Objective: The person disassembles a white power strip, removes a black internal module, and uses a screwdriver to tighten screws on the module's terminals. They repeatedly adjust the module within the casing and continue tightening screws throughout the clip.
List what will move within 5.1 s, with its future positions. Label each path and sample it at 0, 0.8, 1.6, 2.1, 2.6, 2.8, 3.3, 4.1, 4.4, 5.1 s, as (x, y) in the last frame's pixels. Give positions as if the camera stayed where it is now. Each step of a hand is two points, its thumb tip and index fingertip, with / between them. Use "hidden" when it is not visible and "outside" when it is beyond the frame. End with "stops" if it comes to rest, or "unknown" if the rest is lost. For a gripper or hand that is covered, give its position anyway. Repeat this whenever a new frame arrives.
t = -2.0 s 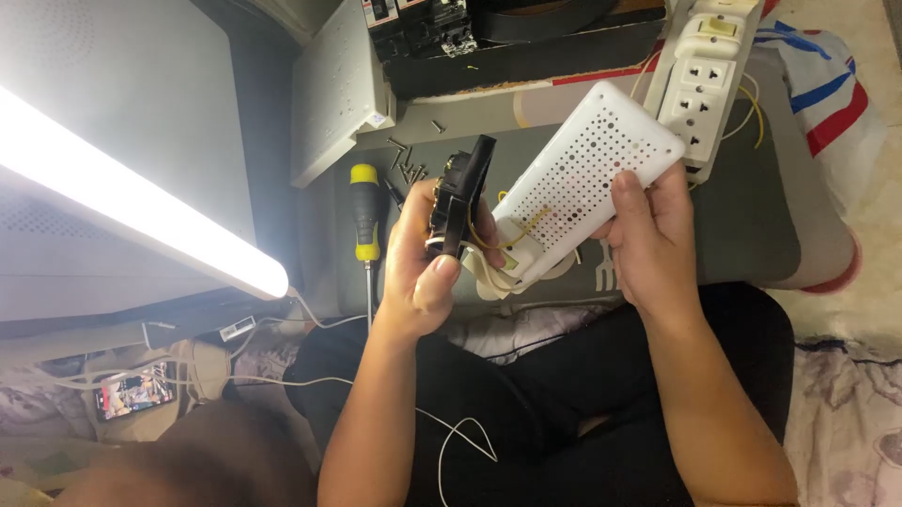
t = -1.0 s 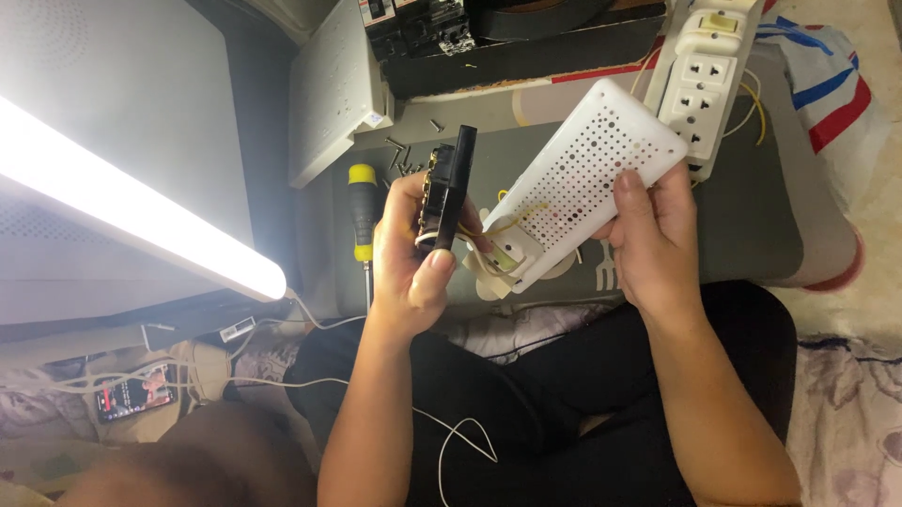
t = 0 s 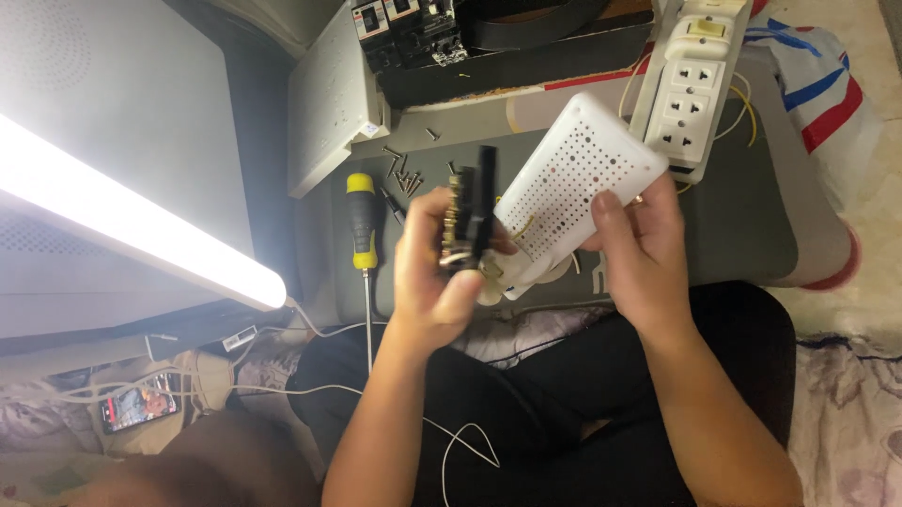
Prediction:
white perforated power strip casing: (572, 194) (563, 196) (561, 201) (560, 201) (570, 197) (572, 206) (577, 203) (575, 207) (588, 200) (575, 212)
black socket module with brass contacts: (469, 211) (487, 185) (487, 201) (464, 225) (471, 235) (475, 237) (470, 239) (499, 239) (522, 240) (538, 233)
left hand: (479, 277)/(474, 207) (504, 233)/(473, 178) (513, 236)/(471, 188) (511, 246)/(473, 204) (525, 261)/(479, 216) (529, 265)/(483, 217) (524, 275)/(483, 216) (544, 265)/(480, 215) (561, 273)/(502, 222) (577, 262)/(504, 216)
right hand: (607, 198)/(617, 153) (545, 244)/(572, 195) (589, 212)/(574, 219) (554, 252)/(541, 263) (560, 228)/(560, 243) (559, 237)/(559, 254) (561, 220)/(556, 242) (588, 233)/(636, 153) (610, 198)/(653, 139) (618, 217)/(618, 152)

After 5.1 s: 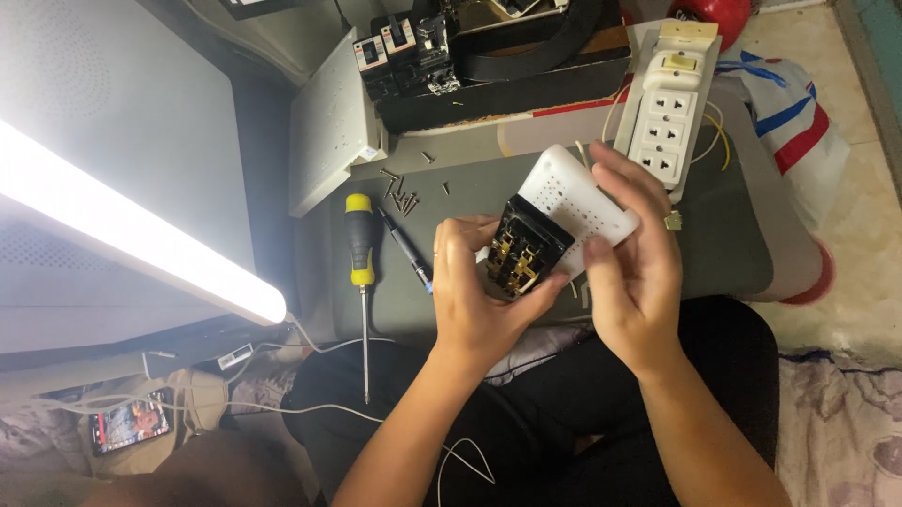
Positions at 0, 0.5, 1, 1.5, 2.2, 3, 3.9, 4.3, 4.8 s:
white perforated power strip casing: (558, 228) (554, 226) (552, 233) (566, 222) (566, 222) (574, 224) (569, 226) (566, 227) (580, 226)
black socket module with brass contacts: (526, 248) (523, 240) (543, 245) (564, 220) (565, 219) (576, 224) (570, 225) (569, 224) (590, 218)
left hand: (562, 275)/(493, 232) (560, 270)/(495, 241) (574, 271)/(509, 240) (571, 283)/(518, 202) (561, 258)/(515, 224) (562, 265)/(515, 228) (566, 263)/(516, 232) (564, 267)/(513, 235) (505, 249)/(507, 222)
right hand: (597, 232)/(595, 173) (608, 233)/(607, 170) (575, 256)/(594, 171) (579, 232)/(639, 150) (558, 237)/(635, 168) (561, 244)/(627, 173) (568, 238)/(619, 169) (567, 237)/(618, 170) (596, 221)/(640, 156)

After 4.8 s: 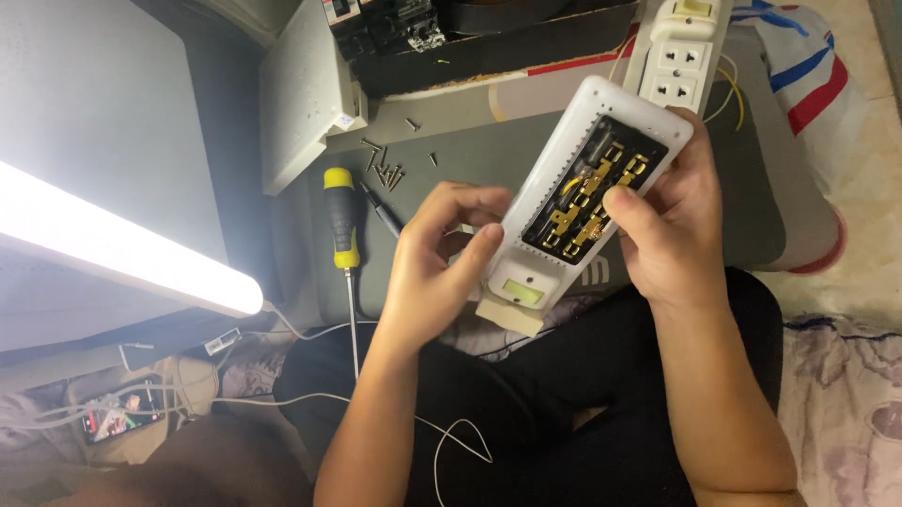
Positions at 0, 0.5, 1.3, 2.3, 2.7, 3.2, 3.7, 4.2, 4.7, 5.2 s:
white perforated power strip casing: (582, 200) (577, 203) (605, 193) (569, 205) (577, 199) (580, 206) (573, 203) (555, 208) stops
black socket module with brass contacts: (593, 190) (586, 194) (624, 186) (579, 200) (587, 197) (586, 207) (573, 206) (549, 217) (548, 220) (555, 212)
left hand: (500, 229)/(501, 197) (512, 236)/(509, 207) (509, 236)/(503, 222) (505, 260)/(484, 230) (504, 256)/(483, 233) (505, 257)/(479, 234) (537, 276)/(497, 195) (558, 253)/(511, 191) (564, 258)/(510, 193) (566, 252)/(512, 184)
right hand: (600, 194)/(651, 118) (602, 195)/(637, 122) (653, 197)/(681, 116) (604, 210)/(633, 133) (614, 210)/(644, 130) (601, 223)/(657, 137) (575, 230)/(657, 159) (575, 253)/(627, 179) (622, 217)/(621, 177) (622, 214)/(617, 174)

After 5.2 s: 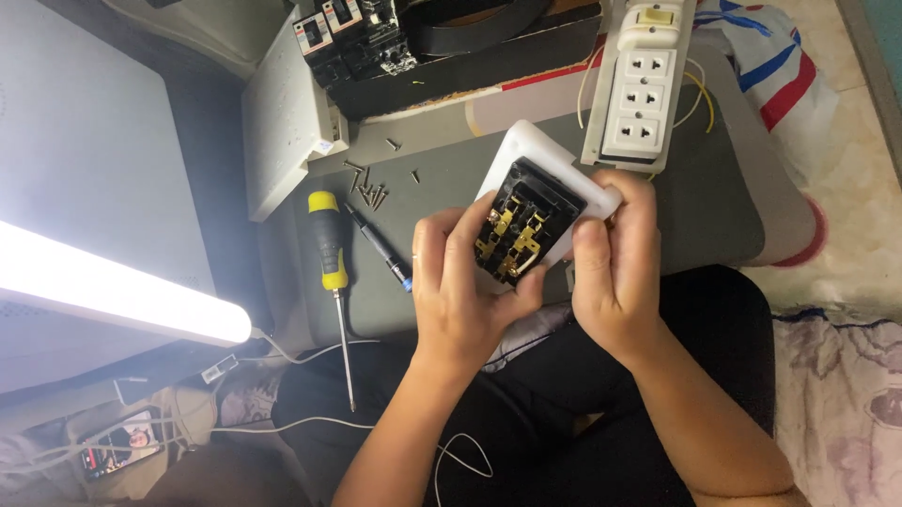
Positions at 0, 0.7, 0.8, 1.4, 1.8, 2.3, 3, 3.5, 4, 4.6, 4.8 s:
white perforated power strip casing: (530, 217) (536, 215) (538, 216) (534, 217) (532, 218) (553, 211) (540, 213) (551, 215) (542, 216) stops
black socket module with brass contacts: (528, 224) (545, 215) (547, 216) (545, 216) (541, 216) (557, 214) (562, 196) (567, 201) (559, 200) (556, 211) (554, 212)
left hand: (542, 262)/(485, 199) (546, 256)/(493, 193) (542, 254)/(494, 196) (535, 245)/(493, 196) (536, 247)/(493, 195) (561, 273)/(482, 197) (477, 243)/(475, 216) (492, 248)/(483, 223) (489, 247)/(479, 226) (540, 267)/(492, 218) (538, 271)/(489, 221)
right hand: (594, 222)/(586, 183) (523, 255)/(595, 181) (529, 249)/(593, 177) (531, 247)/(582, 172) (529, 245)/(582, 172) (546, 248)/(613, 178) (566, 216)/(597, 147) (564, 220)/(606, 157) (560, 216)/(594, 159) (554, 240)/(609, 163) (550, 239)/(604, 164)

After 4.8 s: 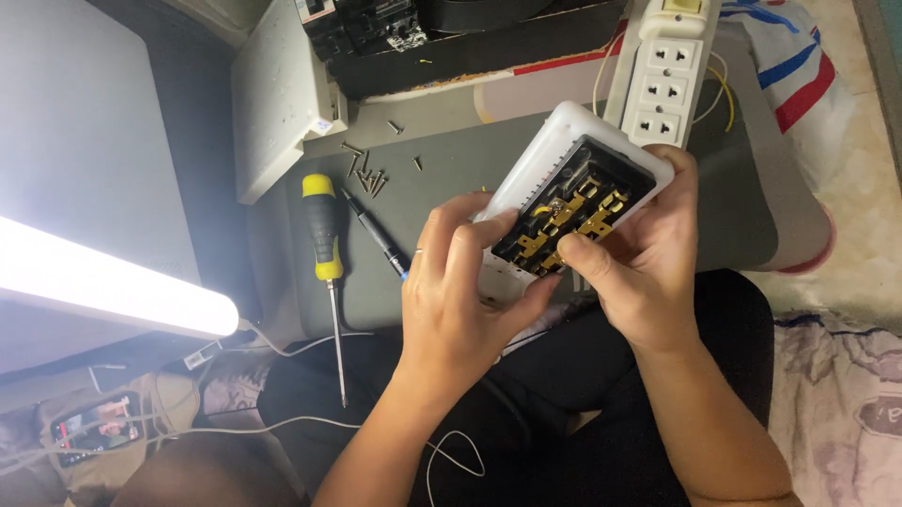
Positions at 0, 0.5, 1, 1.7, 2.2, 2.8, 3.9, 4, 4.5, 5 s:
white perforated power strip casing: (564, 210) (561, 210) (584, 197) (561, 235) (552, 237) (555, 230) (529, 279) stops
black socket module with brass contacts: (574, 210) (568, 210) (606, 181) (580, 214) (573, 215) (573, 221) (541, 264) stops
left hand: (551, 272)/(503, 218) (548, 268)/(504, 214) (458, 227)/(447, 200) (422, 175)/(410, 172) (429, 182)/(420, 180) (469, 185)/(453, 179) (511, 245)/(500, 239) (506, 237)/(495, 231) (507, 230)/(502, 212) (509, 229)/(498, 225)
right hand: (569, 240)/(631, 160) (563, 239)/(631, 162) (608, 203)/(659, 133) (567, 232)/(624, 141) (570, 239)/(617, 159) (567, 249)/(628, 165) (538, 295)/(577, 221) (536, 295)/(572, 218) (540, 290)/(579, 208) (540, 294)/(579, 217)

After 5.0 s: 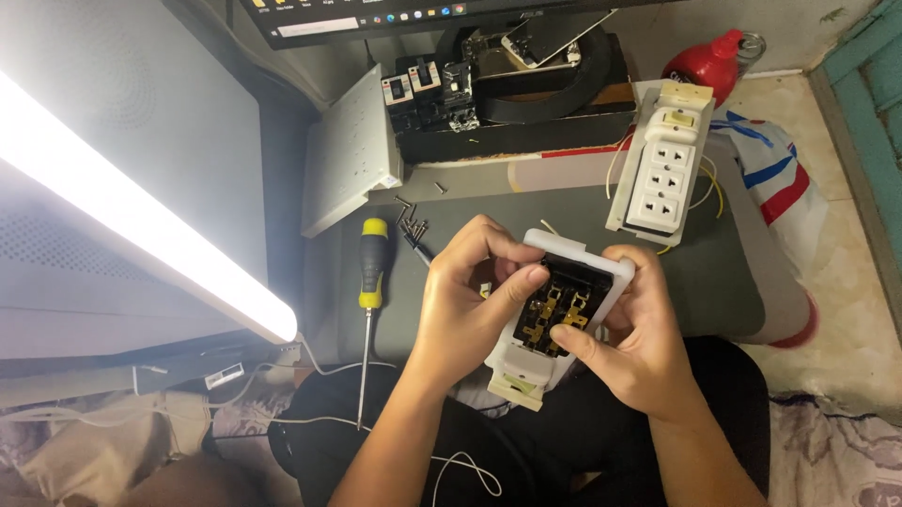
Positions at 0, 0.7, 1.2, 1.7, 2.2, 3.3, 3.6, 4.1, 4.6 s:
white perforated power strip casing: (557, 311) (572, 293) (576, 294) (567, 294) (568, 297) (571, 300) (573, 301) stops
black socket module with brass contacts: (562, 304) (583, 275) (583, 271) (571, 272) (572, 273) (575, 273) (576, 273) stops
yellow and black screwdriver: (372, 282) (371, 251) (368, 288) (400, 350) (491, 271) (638, 338) (631, 339) (529, 309) (487, 285)
small metal screw: (545, 263) (569, 228) (571, 222) (557, 226) (599, 229) (617, 234) (619, 234) (608, 232) (609, 232)
left hand: (545, 268)/(535, 264) (396, 263)/(369, 250) (378, 302)/(350, 261) (390, 355)/(161, 429) (475, 284)/(319, 335) (635, 431)/(584, 319) (600, 383)/(587, 312) (508, 326)/(464, 276) (467, 311)/(423, 249)
right hand: (560, 331)/(596, 270) (582, 285)/(608, 237) (579, 282)/(607, 220) (573, 282)/(589, 228) (572, 283)/(588, 227) (575, 281)/(592, 228) (577, 280)/(595, 228) (579, 282)/(599, 229) (580, 283)/(603, 233)

